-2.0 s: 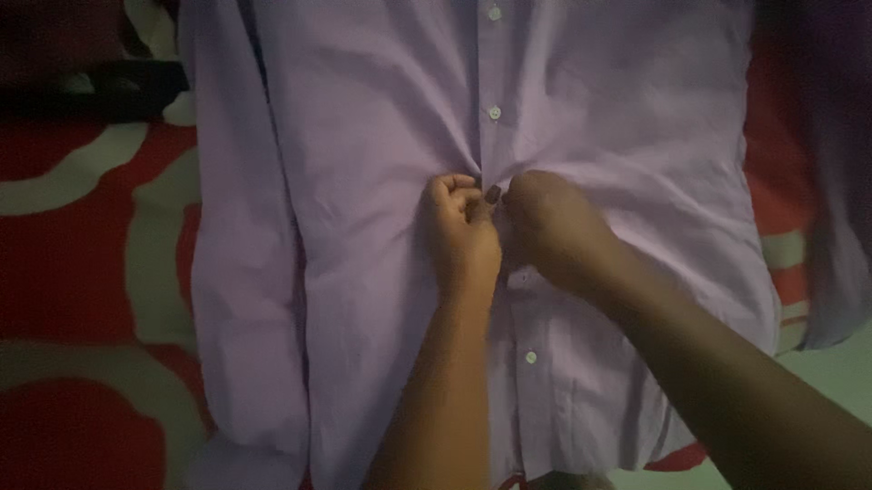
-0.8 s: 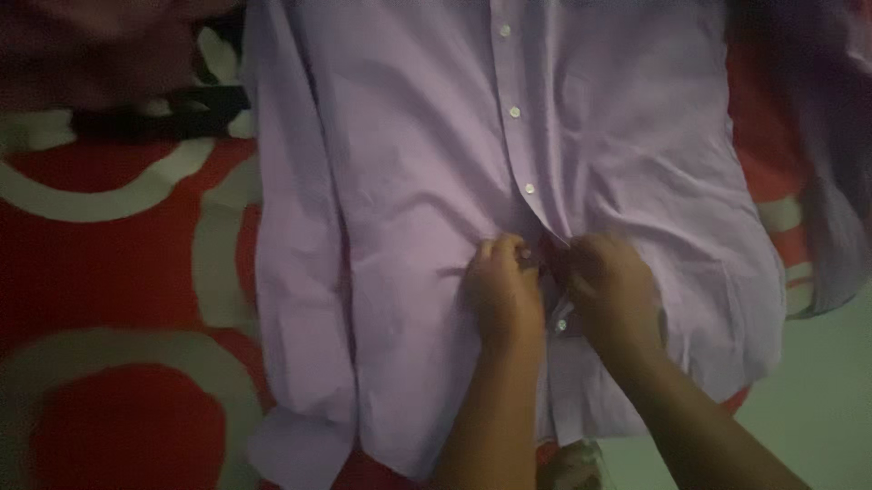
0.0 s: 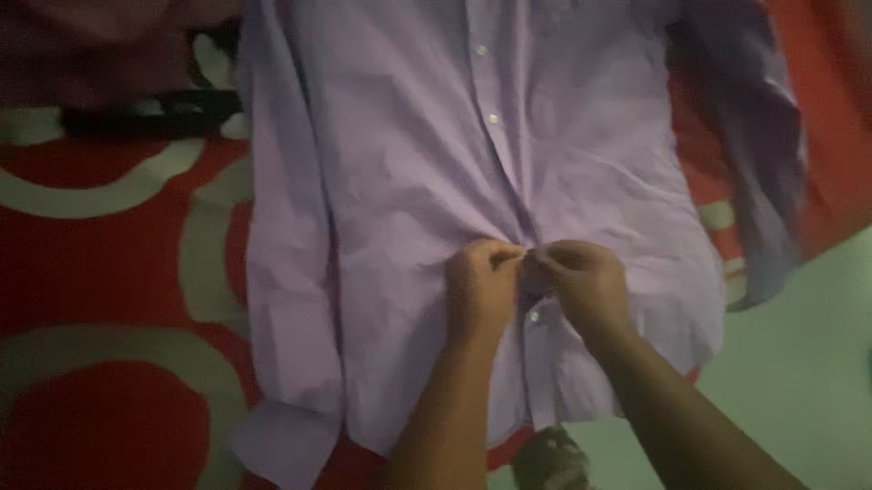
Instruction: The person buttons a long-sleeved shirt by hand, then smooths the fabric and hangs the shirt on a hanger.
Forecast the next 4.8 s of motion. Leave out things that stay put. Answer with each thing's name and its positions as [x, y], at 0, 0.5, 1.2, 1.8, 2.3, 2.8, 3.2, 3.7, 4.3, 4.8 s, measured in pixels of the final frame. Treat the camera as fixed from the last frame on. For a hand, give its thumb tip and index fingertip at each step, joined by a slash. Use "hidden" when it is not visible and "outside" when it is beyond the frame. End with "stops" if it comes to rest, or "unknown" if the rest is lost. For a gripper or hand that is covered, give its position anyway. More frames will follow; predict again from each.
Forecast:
left hand: [520, 253]/[521, 251] [509, 259]/[511, 250] [508, 263]/[511, 243] [503, 244]/[500, 254] [512, 251]/[516, 240] [518, 266]/[514, 250] [501, 267]/[501, 250] [511, 262]/[503, 242] [525, 254]/[517, 254] [535, 239]/[526, 250]
right hand: [541, 257]/[538, 252] [535, 267]/[529, 260] [526, 254]/[523, 249] [529, 256]/[524, 253] [527, 257]/[532, 258] [545, 258]/[537, 251] [543, 268]/[528, 257] [532, 273]/[535, 259] [537, 266]/[536, 255] [546, 266]/[546, 264]

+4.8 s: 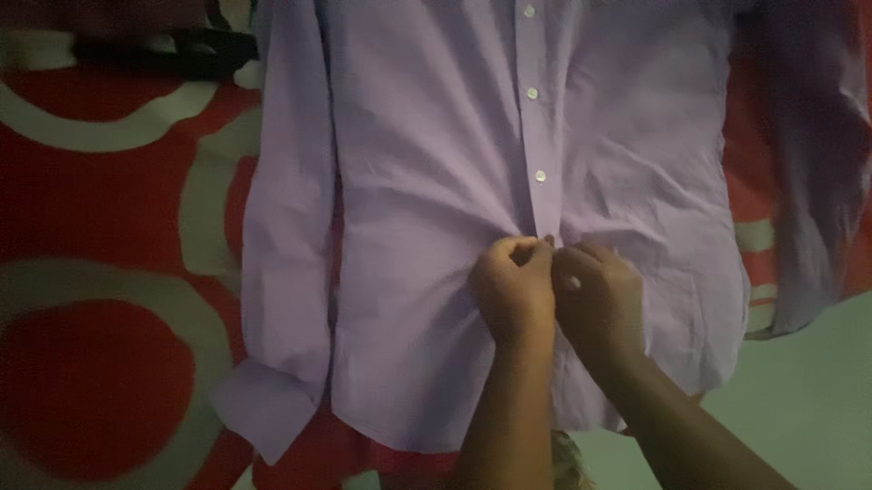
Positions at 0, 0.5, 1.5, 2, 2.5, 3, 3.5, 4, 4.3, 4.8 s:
lavender long-sleeved shirt: [538, 176] [535, 177] [530, 176] [533, 175] [534, 170] [538, 173] [535, 169] [531, 134] [533, 132] [536, 145]
left hand: [548, 236]/[536, 246] [534, 248]/[526, 246] [527, 244]/[502, 245] [517, 251]/[508, 226] [526, 241]/[516, 220] [538, 249]/[539, 268] [532, 242]/[534, 256] [539, 307]/[538, 289] [534, 331]/[530, 322] [535, 351]/[531, 338]
right hand: [555, 266]/[555, 264] [540, 287]/[542, 264] [544, 267]/[552, 267] [539, 252]/[537, 258] [550, 248]/[547, 260] [556, 273]/[552, 260] [556, 252]/[545, 267] [546, 306]/[563, 308] [538, 331]/[573, 327] [545, 358]/[560, 355]

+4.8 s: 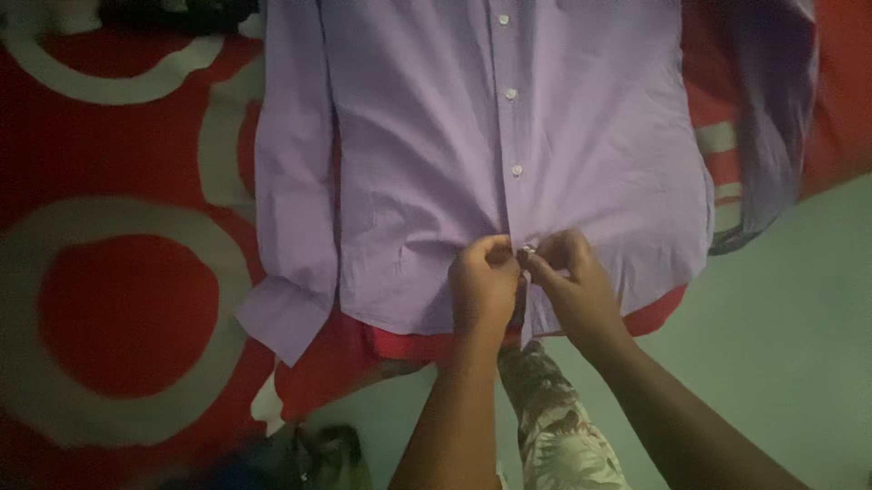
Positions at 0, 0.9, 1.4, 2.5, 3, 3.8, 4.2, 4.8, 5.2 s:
lavender long-sleeved shirt: [507, 61] [510, 103] [506, 105] [506, 114] [508, 110] stops
left hand: [519, 256]/[517, 248] [483, 304]/[484, 295] [515, 331]/[524, 315] [522, 324]/[525, 310] [532, 324]/[533, 308] [543, 315]/[548, 302] [544, 314]/[547, 300] [552, 309]/[556, 298] [553, 306]/[559, 292]
right hand: [527, 257]/[543, 258] [549, 310]/[552, 307] [552, 341]/[554, 337] [545, 340]/[542, 326] [566, 324]/[558, 318] [593, 333]/[575, 314] [589, 349]/[587, 308] [617, 311]/[590, 280] [643, 303]/[617, 280]

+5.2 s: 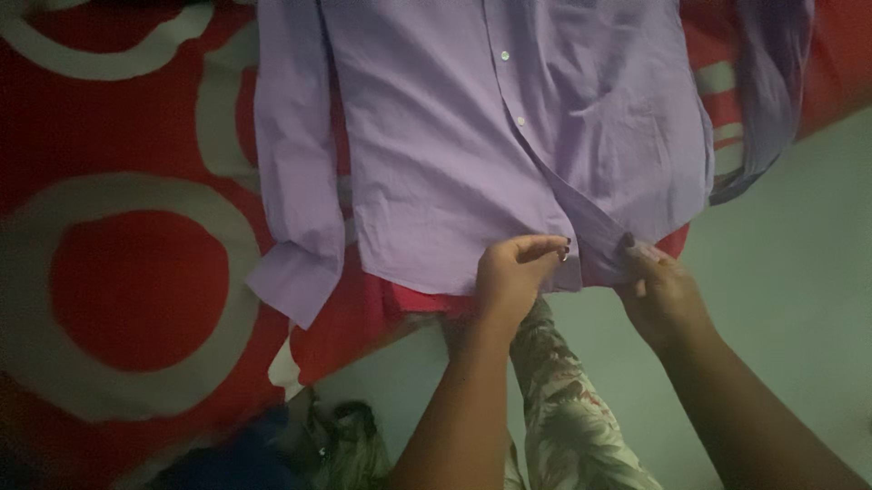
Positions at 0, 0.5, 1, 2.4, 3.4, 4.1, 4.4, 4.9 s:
lavender long-sleeved shirt: [505, 56] [506, 55] [504, 58] [508, 61] [508, 62] [500, 56] [490, 61] outside
left hand: [560, 252]/[565, 239] [563, 252]/[570, 237] [560, 254]/[567, 236] [560, 241]/[554, 233] [543, 268]/[520, 248] [325, 259]/[317, 276] [289, 262]/[281, 268] [312, 255]/[287, 216]
right hand: [647, 246]/[620, 228] [641, 236]/[617, 224] [665, 248]/[629, 233] [605, 262]/[584, 258] [600, 280]/[599, 272] [393, 300]/[385, 273] [337, 297]/[325, 269] [256, 219]/[266, 164]

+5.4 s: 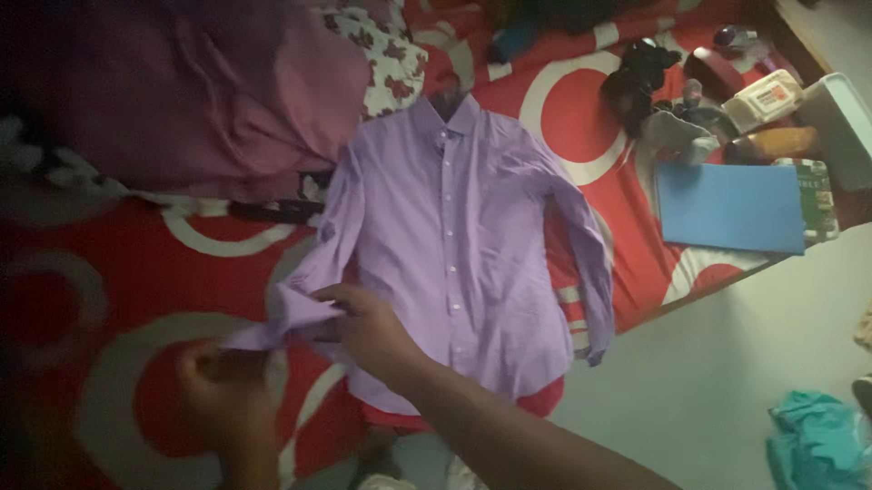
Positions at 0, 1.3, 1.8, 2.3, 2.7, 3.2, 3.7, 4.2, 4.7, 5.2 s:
lavender long-sleeved shirt: [452, 263] [421, 278] [441, 273] [445, 268] [430, 277] [413, 283] [407, 283] stops
left hand: [264, 341]/[256, 338] [228, 344]/[212, 318] [229, 327]/[227, 331] [234, 335]/[245, 301] [225, 350]/[229, 314] [216, 333]/[220, 312] [205, 329]/[207, 309] [184, 323]/[191, 307] [188, 331]/[196, 309] [208, 336]/[223, 308]
right hand: [325, 324]/[305, 300] [249, 330]/[263, 332] [285, 323]/[296, 331] [274, 325]/[270, 320] [249, 316]/[255, 315] [249, 315]/[246, 318] [276, 303]/[264, 317] [237, 330]/[241, 311] [246, 317]/[250, 313] [244, 331]/[252, 324]

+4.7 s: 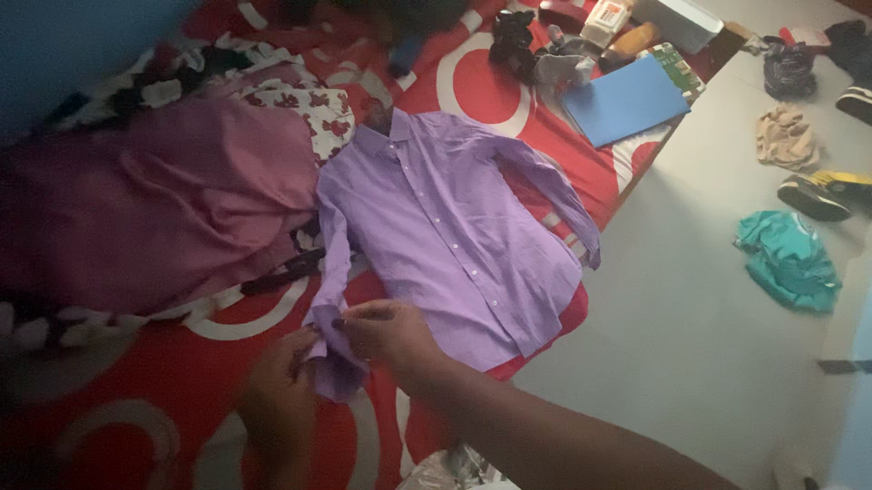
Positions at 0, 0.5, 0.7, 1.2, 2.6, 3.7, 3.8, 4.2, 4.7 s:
left hand: [306, 357]/[305, 335] [321, 356]/[321, 329] [329, 358]/[329, 327] [333, 332]/[320, 308] [295, 324]/[303, 321] [314, 322]/[312, 316] [317, 327]/[310, 322] [343, 326]/[331, 318] [333, 374]/[312, 351]
right hand: [346, 323]/[344, 323] [351, 333]/[353, 327] [359, 331]/[361, 324] [349, 324]/[354, 317] [349, 343]/[341, 337] [331, 344]/[332, 312] [336, 339]/[338, 311] [345, 334]/[346, 313] [360, 311]/[355, 299]

